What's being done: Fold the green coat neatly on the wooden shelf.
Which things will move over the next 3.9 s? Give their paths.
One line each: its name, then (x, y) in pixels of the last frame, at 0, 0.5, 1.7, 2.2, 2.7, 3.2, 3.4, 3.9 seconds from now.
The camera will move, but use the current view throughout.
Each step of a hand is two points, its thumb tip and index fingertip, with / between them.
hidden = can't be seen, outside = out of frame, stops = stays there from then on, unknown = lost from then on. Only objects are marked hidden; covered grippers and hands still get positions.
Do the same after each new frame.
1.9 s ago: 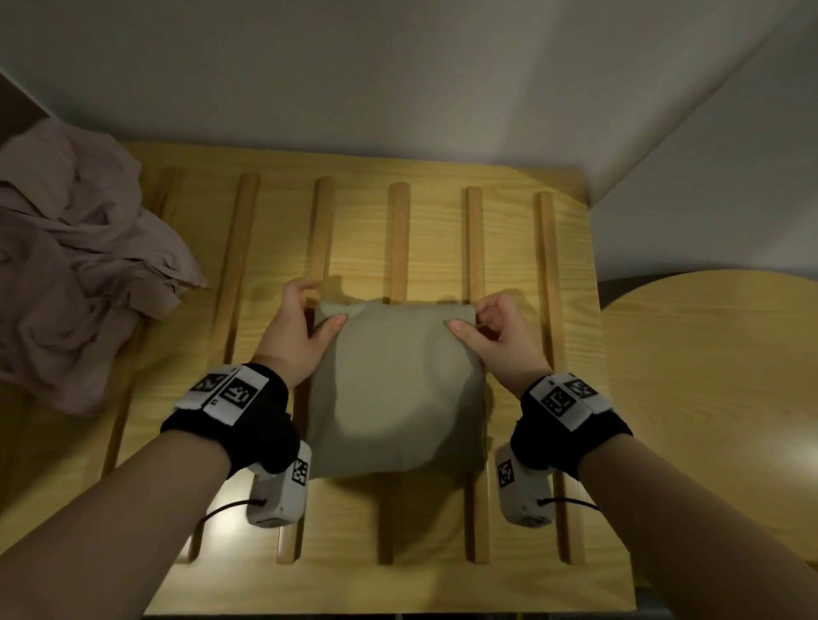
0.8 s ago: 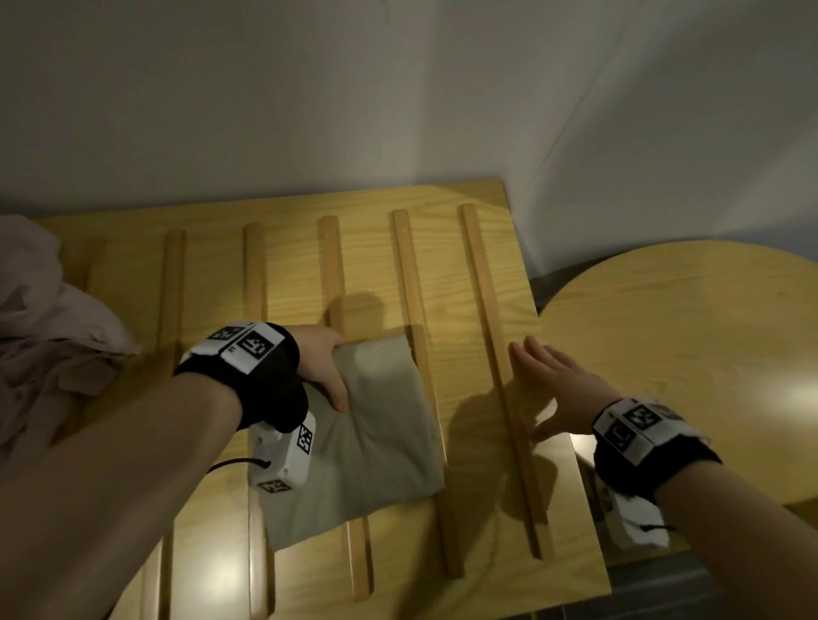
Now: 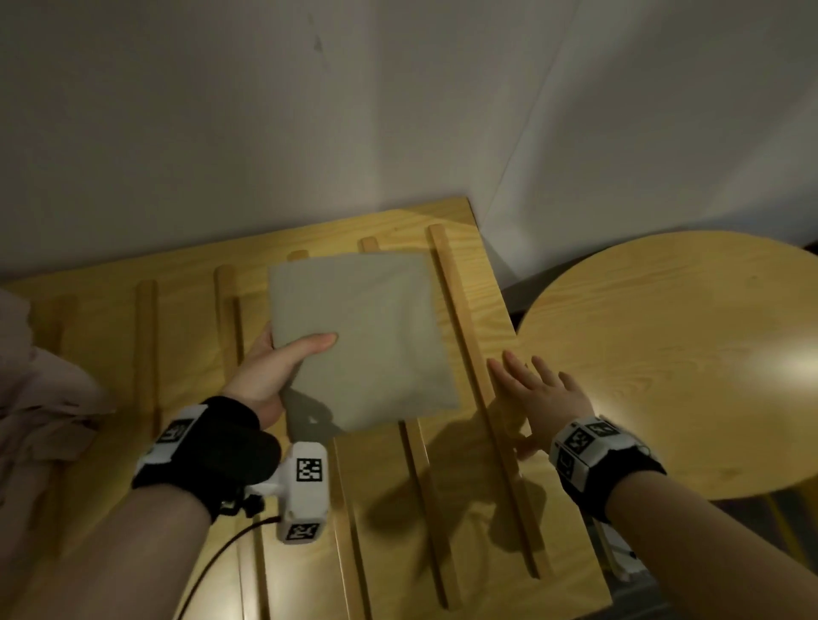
folded green coat: (362, 339) (378, 263) (445, 237) (441, 244) (447, 234) stops
left hand: (342, 348)/(320, 310) (355, 259)/(337, 248) (408, 229)/(423, 224) (400, 237)/(417, 232) (427, 199)/(432, 208) (406, 216)/(428, 206) (409, 207)/(433, 199) (407, 204)/(431, 203)
right hand: (521, 457)/(493, 353) (522, 451)/(502, 350) (521, 440)/(505, 351) (517, 438)/(504, 353) (523, 437)/(500, 353) stops

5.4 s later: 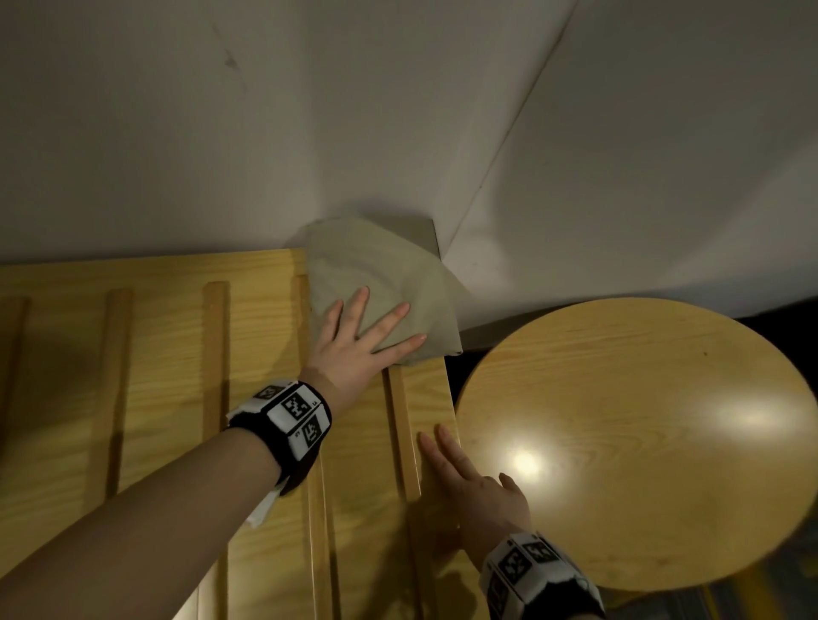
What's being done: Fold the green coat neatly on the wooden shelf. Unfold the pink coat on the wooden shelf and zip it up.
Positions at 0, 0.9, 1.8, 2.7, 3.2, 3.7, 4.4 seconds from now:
folded green coat: (381, 289) (362, 301) stops
left hand: (358, 353)/(425, 328) (336, 470)/(361, 416) outside outside outside unknown
right hand: (461, 520)/(433, 427) (436, 532)/(426, 425) (132, 597)/(122, 518) (172, 579)/(115, 529) outside unknown

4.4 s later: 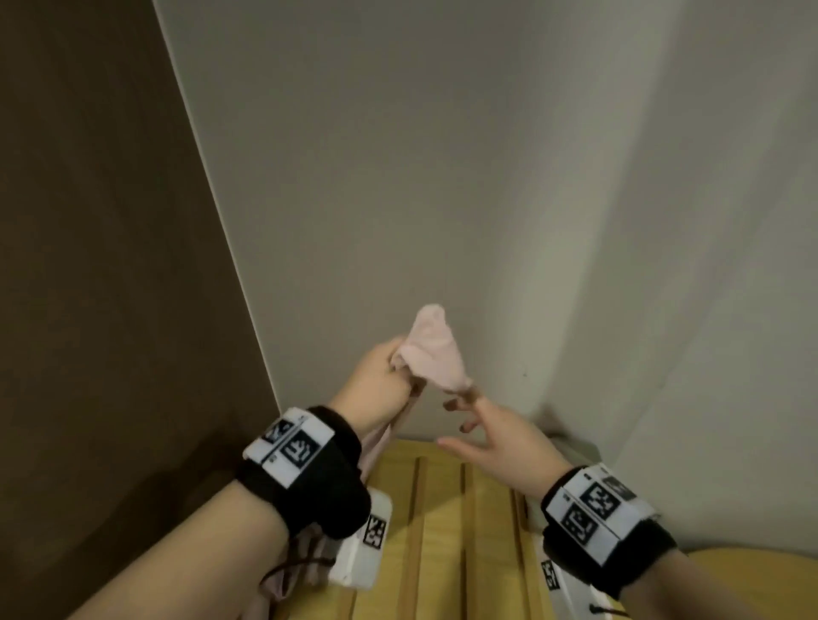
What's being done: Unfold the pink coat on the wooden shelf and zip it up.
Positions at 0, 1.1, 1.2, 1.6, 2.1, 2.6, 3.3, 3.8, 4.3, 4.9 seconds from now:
pink zip-up coat: (390, 428) (408, 460) (411, 462) (392, 449) (392, 454) (441, 399) (450, 391) (446, 457) (478, 481) (490, 501)
left hand: (422, 354)/(438, 359) (568, 350)/(545, 238) (564, 384)/(593, 241) (448, 299)/(510, 190) (334, 469)/(334, 358) (426, 369)/(416, 346) (451, 215)/(468, 224) (426, 370)/(419, 341) (490, 394)/(474, 389) (508, 349)/(515, 370)
right hand: (432, 440)/(437, 394) (486, 545)/(487, 476) (454, 551)/(460, 471) (404, 477)/(422, 496) (430, 344)/(424, 369) (443, 238)/(416, 248) (502, 436)/(489, 410) (565, 326)/(524, 342) (559, 312)/(537, 350) (543, 338)/(547, 342)

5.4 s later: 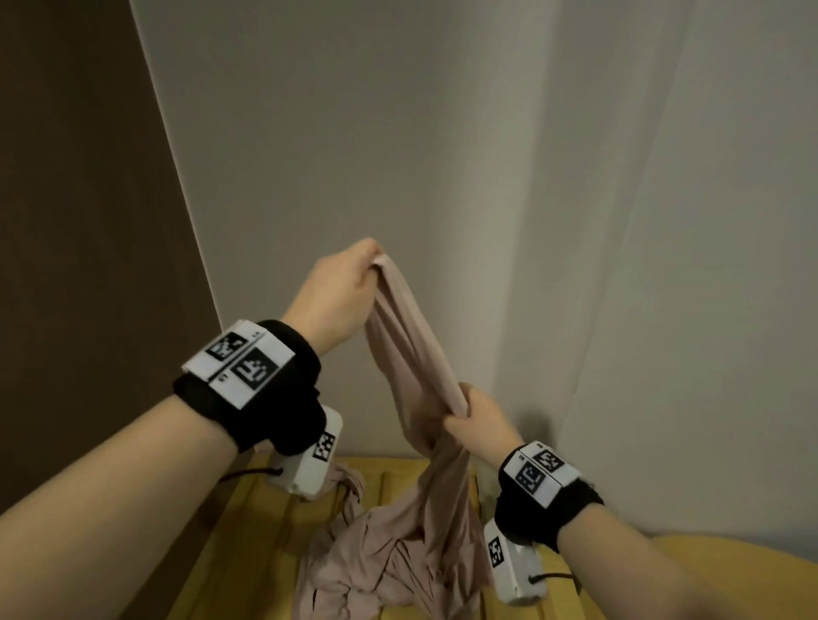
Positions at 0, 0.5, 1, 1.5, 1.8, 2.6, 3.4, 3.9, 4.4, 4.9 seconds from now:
pink zip-up coat: (415, 486) (391, 454) (382, 499) (396, 466) (392, 432) (383, 398) (410, 467) (435, 458) (408, 424) (418, 445)
left hand: (366, 262)/(379, 265) (257, 267)/(264, 278) (373, 376)/(381, 359) (392, 314)/(386, 334) (337, 260)/(333, 280) (231, 201)/(238, 226) (345, 304)/(346, 302) (405, 332)/(408, 347) (344, 275)/(351, 296) (352, 333)/(335, 343)
right hand: (442, 421)/(438, 403) (516, 431)/(499, 434) (441, 403)/(435, 364) (425, 376)/(427, 341) (466, 385)/(456, 377) (531, 411)/(532, 398) (501, 358)/(500, 369) (441, 362)/(459, 366) (506, 410)/(508, 412) (554, 378)/(559, 392)

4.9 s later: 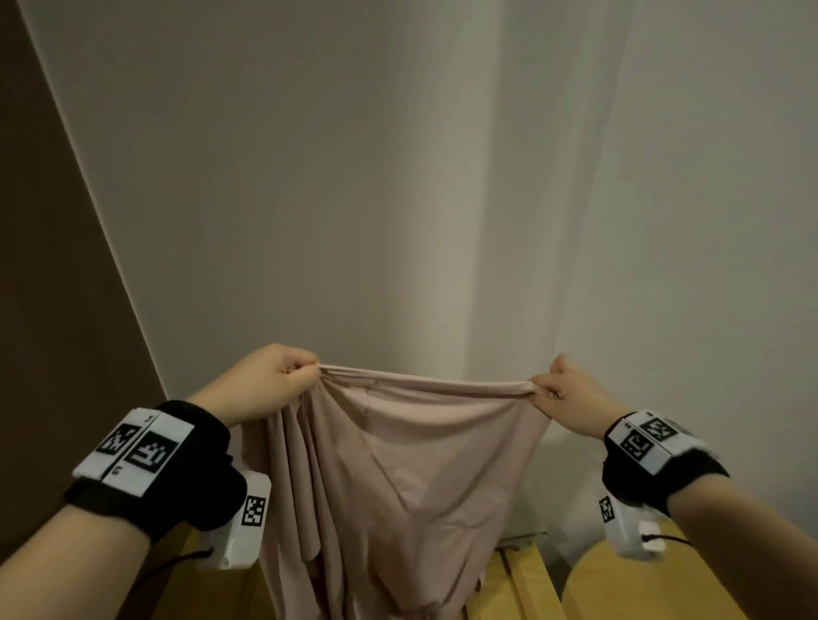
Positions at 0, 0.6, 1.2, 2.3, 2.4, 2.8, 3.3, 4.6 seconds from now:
pink zip-up coat: (396, 486) (404, 547) (395, 517) (404, 534) (404, 530) (399, 531) (401, 528) (409, 521)
left hand: (314, 368)/(295, 383) (322, 441)/(342, 413) (364, 401)/(377, 404) (391, 403)/(391, 393) (387, 401)/(396, 385) (380, 404)/(401, 389) (396, 383)/(379, 397) (396, 352)/(394, 373)
right hand: (528, 394)/(533, 407) (500, 362)/(488, 368) (409, 373)/(412, 378) (417, 379)/(395, 374) (405, 393)/(378, 384) (396, 399)/(385, 401) (401, 346)/(396, 345) (426, 344)/(422, 336)

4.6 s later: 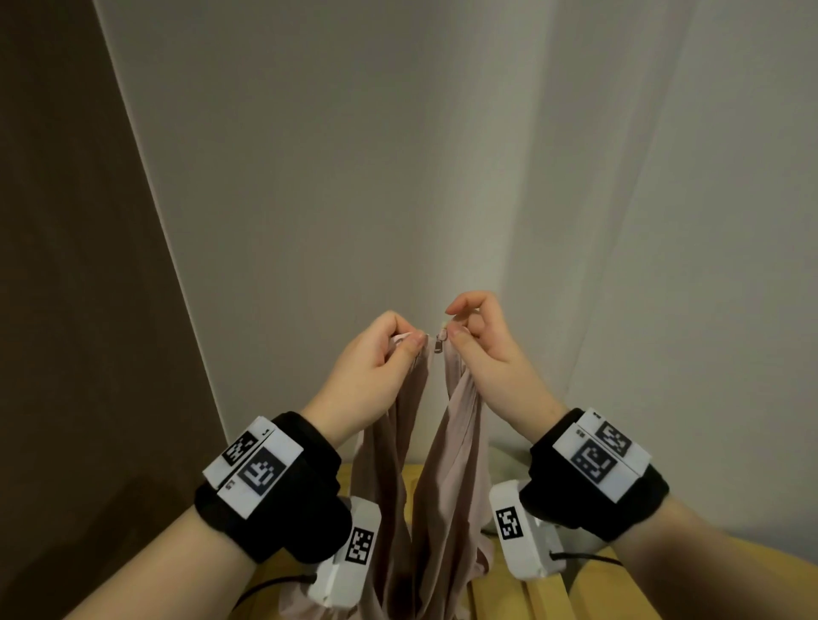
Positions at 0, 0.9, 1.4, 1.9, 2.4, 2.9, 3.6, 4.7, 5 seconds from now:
left hand: (420, 328)/(417, 349) (421, 331)/(415, 351) (419, 326)/(414, 347) (419, 332)/(412, 352) (452, 370)/(440, 375) (429, 347)/(420, 357) (436, 357)/(429, 386) (399, 395)/(388, 421) (399, 384)/(381, 410)
right hand: (450, 323)/(447, 315) (442, 328)/(447, 320) (430, 348)/(438, 348) (429, 352)/(447, 342) (439, 343)/(443, 346) (445, 346)/(445, 339) (441, 353)/(471, 343) (523, 312)/(547, 328) (534, 318)/(557, 330)

